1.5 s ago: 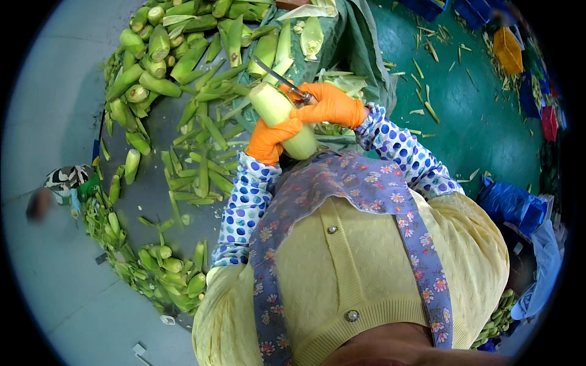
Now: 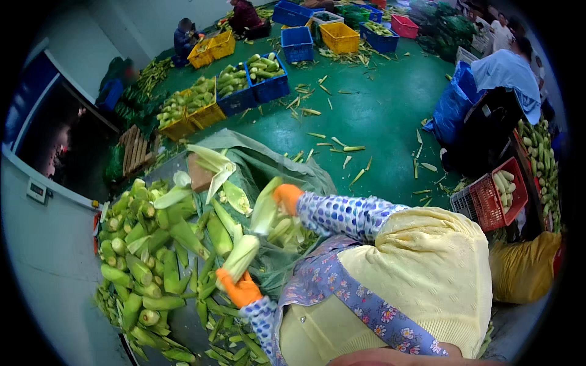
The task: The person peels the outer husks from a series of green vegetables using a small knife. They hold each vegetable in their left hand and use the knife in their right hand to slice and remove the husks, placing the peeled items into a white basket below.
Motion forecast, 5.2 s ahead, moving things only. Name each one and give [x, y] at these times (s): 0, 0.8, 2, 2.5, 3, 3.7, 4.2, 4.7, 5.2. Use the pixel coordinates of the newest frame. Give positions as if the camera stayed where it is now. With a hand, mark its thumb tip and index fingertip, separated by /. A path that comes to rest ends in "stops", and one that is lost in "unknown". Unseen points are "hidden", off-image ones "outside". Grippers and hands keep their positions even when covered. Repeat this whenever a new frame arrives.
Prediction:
small knife: hidden [262, 235] [264, 271] [267, 269] [269, 268] [268, 273] [244, 232] [255, 228] [252, 152]
pale green ear of corn: [238, 261] [275, 268] [265, 283] [274, 287] [270, 303] [256, 296] [246, 257] [254, 240] [243, 286]
left hand: [221, 279]/[217, 271] [257, 264]/[250, 248] [284, 279]/[263, 274] [290, 281]/[259, 273] [256, 301]/[254, 285] [235, 295]/[242, 286] [230, 250]/[242, 240] [235, 234]/[252, 221] [232, 275]/[250, 267]
right hand: [270, 211]/[272, 210] [259, 253]/[260, 253] [277, 266]/[276, 260] [279, 224]/[280, 223] [272, 283]/[269, 286] [276, 292]/[276, 283] [260, 247]/[262, 241] [262, 243]/[262, 236] [246, 165]/[247, 164]

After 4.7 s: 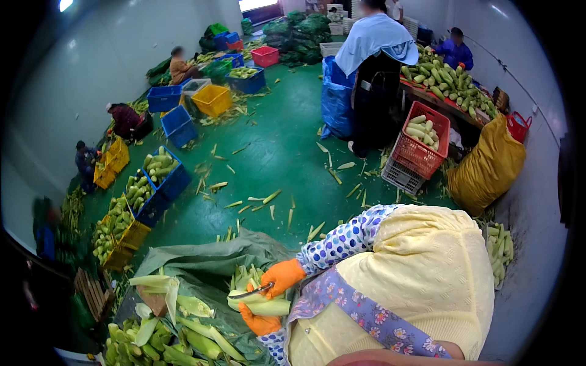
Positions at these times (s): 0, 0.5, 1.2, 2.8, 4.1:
small knife: [254, 292] [209, 229] [216, 289] [209, 274] [181, 278]
pale green ear of corn: [259, 303] [279, 346] [394, 346] hidden hidden
green ear of corn: outside outside outside [161, 357] [216, 352]
left hand: [239, 308]/[245, 289] [264, 343]/[271, 327] [370, 337]/[363, 338] [166, 347]/[166, 326] outside/[213, 337]
right hand: [269, 300]/[264, 295] [210, 243]/[210, 242] [224, 301]/[223, 297] [226, 284]/[219, 268] [184, 280]/[182, 277]

